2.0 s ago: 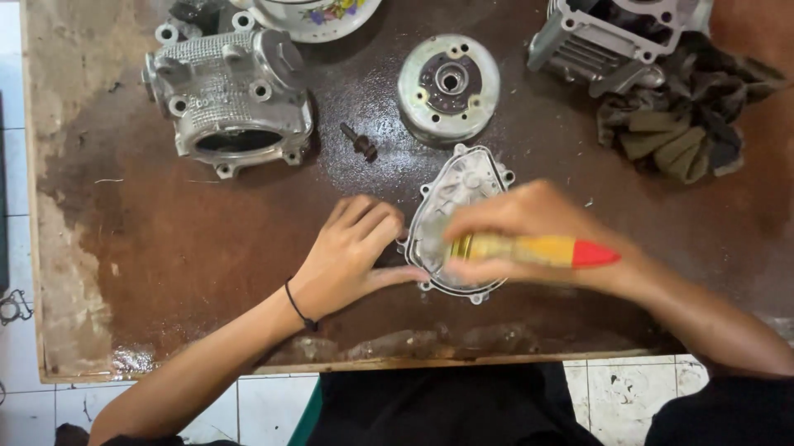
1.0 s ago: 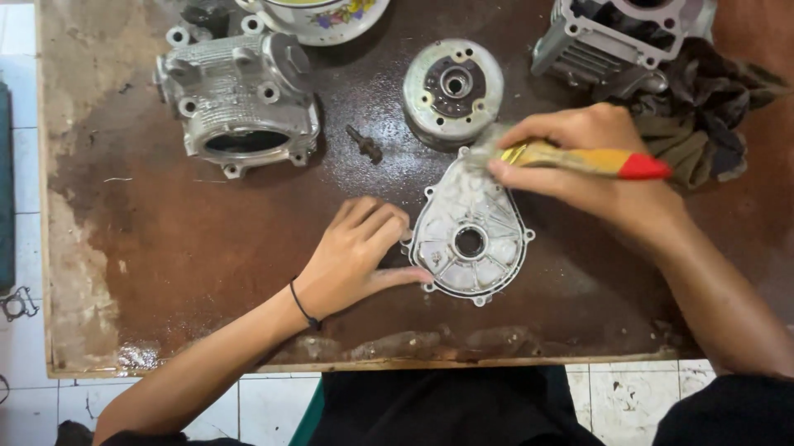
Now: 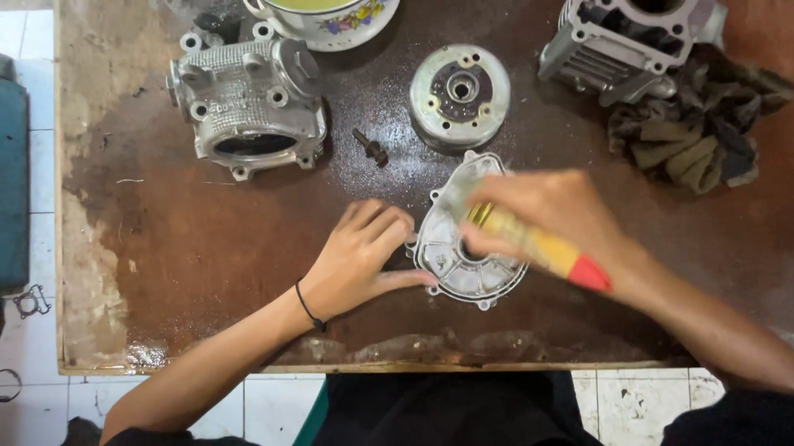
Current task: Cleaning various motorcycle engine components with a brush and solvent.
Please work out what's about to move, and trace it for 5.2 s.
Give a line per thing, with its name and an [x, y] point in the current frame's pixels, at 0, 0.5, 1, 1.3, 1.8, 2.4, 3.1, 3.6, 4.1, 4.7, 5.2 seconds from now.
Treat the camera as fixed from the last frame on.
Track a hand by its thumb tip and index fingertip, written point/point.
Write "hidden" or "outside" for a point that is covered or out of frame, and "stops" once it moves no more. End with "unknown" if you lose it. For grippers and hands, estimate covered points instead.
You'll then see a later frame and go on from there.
yellow paintbrush with red tip: [527, 239] [520, 272] [514, 261] [539, 224] [518, 266] [524, 241] [529, 251] [516, 270] [508, 285] [549, 200] [563, 181]
teardrop-shaped silver engine cover: [468, 232] [469, 216] [466, 217] [472, 232] [472, 217] [468, 227] [473, 233] [472, 222] [472, 216] [472, 230] [475, 231]
right hand: [468, 221]/[471, 201] [457, 251]/[455, 229] [455, 258]/[454, 232] [472, 213]/[476, 189] [470, 231]/[467, 218] [459, 258]/[460, 231] [474, 221]/[479, 196] [457, 247]/[456, 223] [460, 244]/[448, 229] [476, 218]/[478, 197] [485, 205]/[489, 179]

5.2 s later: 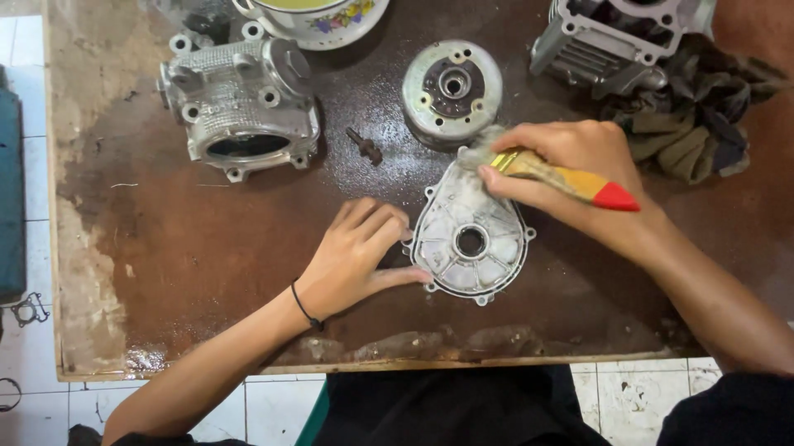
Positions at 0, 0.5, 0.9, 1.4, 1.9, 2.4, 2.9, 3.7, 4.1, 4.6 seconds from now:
yellow paintbrush with red tip: [553, 177] [555, 190] [563, 179] [550, 198] [532, 245] [505, 276] [522, 245] [509, 249] [518, 248] [500, 293]
right hand: [477, 202]/[481, 177] [483, 195]/[489, 170] [480, 203]/[484, 175] [480, 200]/[489, 180] [472, 222]/[477, 197] [450, 257]/[449, 228] [457, 261]/[452, 233] [454, 233]/[454, 209] [459, 232]/[461, 215] [442, 272]/[437, 249]

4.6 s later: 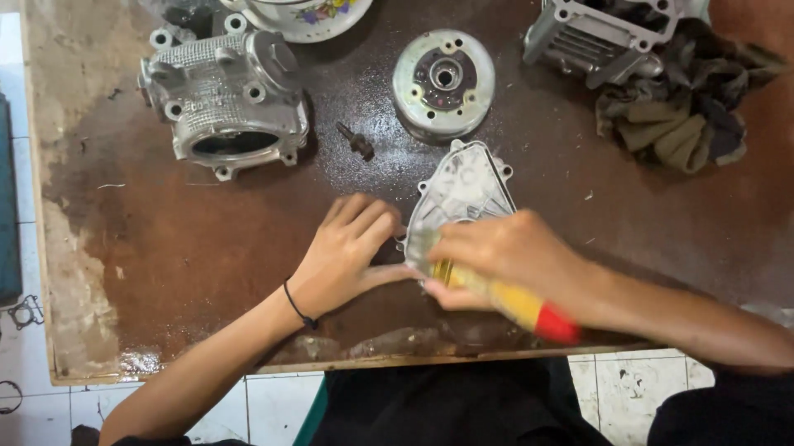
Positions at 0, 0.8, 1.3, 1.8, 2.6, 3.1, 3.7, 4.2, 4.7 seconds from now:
yellow paintbrush with red tip: [496, 291] [514, 277] [528, 242] [560, 170] [606, 157] [570, 169] [585, 150] [586, 157] [579, 146]
teardrop-shaped silver engine cover: [459, 214] [462, 216] [459, 222] [465, 228] [475, 239] [463, 220] stops
left hand: [417, 275]/[393, 230] [420, 280]/[396, 233] [420, 281]/[396, 235] [416, 282]/[392, 238] [418, 282]/[405, 244] [499, 319]/[539, 291] [505, 317]/[533, 304] [503, 317]/[526, 307] [505, 321]/[527, 311]
right hand: [438, 270]/[433, 247] [453, 270]/[450, 250] [461, 262]/[457, 240] [483, 211]/[475, 183] [533, 203]/[518, 187] [502, 180]/[489, 165] [505, 178]/[492, 160] [515, 215]/[490, 204] [506, 161]/[490, 139]

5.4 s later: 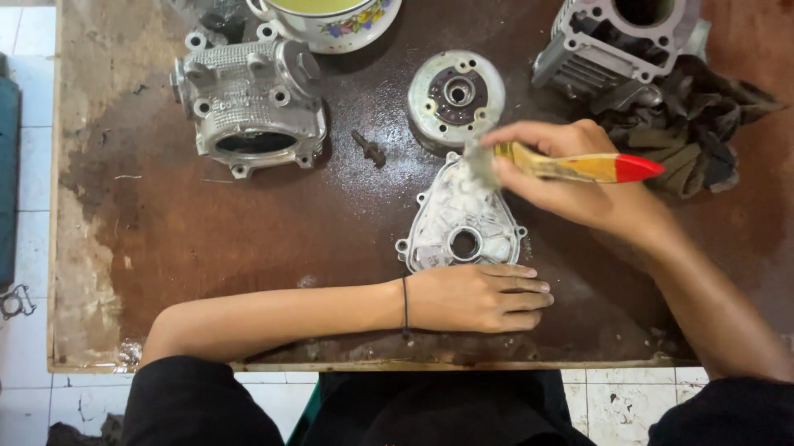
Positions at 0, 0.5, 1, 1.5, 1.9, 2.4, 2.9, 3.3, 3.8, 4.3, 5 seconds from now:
yellow paintbrush with red tip: [564, 167] [572, 197] [567, 180] [557, 189] [555, 201] [576, 180] [568, 157] [565, 166] [575, 191] [576, 175] [574, 163]
right hand: [499, 172]/[487, 153] [505, 211]/[491, 190] [500, 200]/[487, 183] [496, 186]/[482, 168] [494, 197]/[479, 182] [503, 212]/[489, 198] [502, 172]/[486, 150] [506, 174]/[488, 155] [510, 216]/[495, 202] [511, 184]/[501, 158] [510, 190]/[492, 176]

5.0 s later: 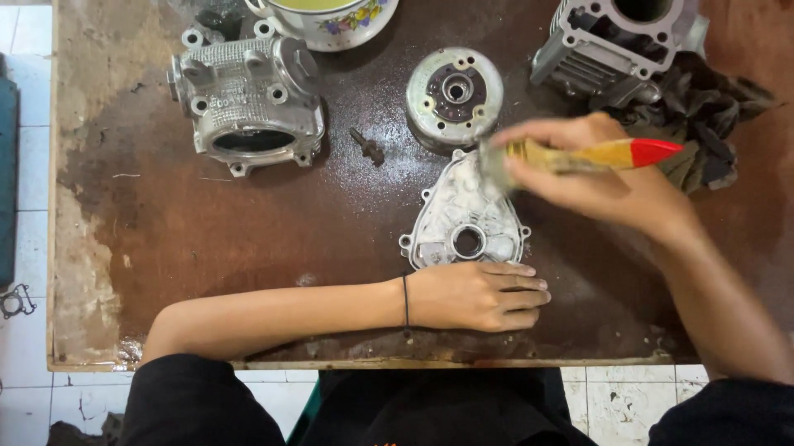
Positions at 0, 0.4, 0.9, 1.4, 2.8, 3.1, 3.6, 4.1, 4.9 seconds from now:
yellow paintbrush with red tip: [578, 159] [575, 158] [562, 177] [574, 190] [544, 192] [487, 220] [512, 167] [506, 209] [494, 219]
left hand: [505, 317]/[522, 311] [503, 320]/[524, 312] [502, 355]/[524, 346] [497, 363]/[522, 350] stops
right hand: [513, 186]/[494, 171] [510, 173]/[496, 154] [499, 175]/[489, 151] [510, 201]/[490, 184] [483, 221]/[464, 197] [453, 258]/[445, 248] [459, 196]/[463, 186] [460, 231]/[463, 225] [456, 240]/[459, 223]

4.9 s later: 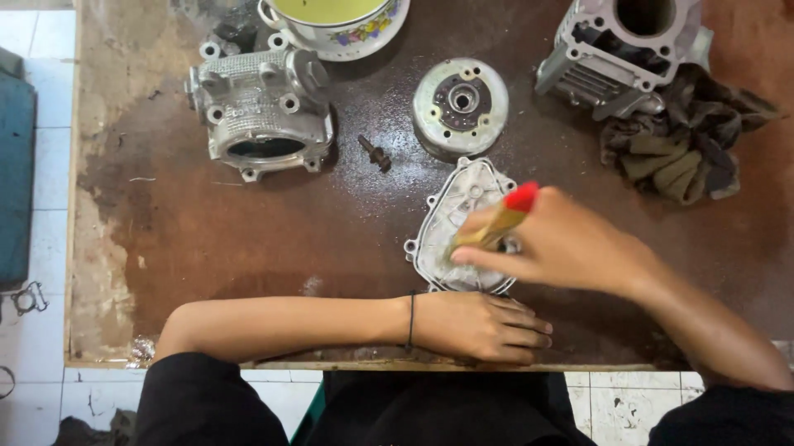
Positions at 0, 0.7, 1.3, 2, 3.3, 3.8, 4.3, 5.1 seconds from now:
yellow paintbrush with red tip: [494, 225] [491, 232] [479, 191] [480, 206] [461, 250] [478, 231] [475, 224] [521, 236]
right hand: [456, 245]/[459, 229] [458, 242]/[459, 225] [446, 221]/[448, 207] [445, 232]/[446, 220] [432, 248]/[435, 223] [442, 237]/[440, 219] [443, 251]/[436, 240] [498, 277]/[479, 260]

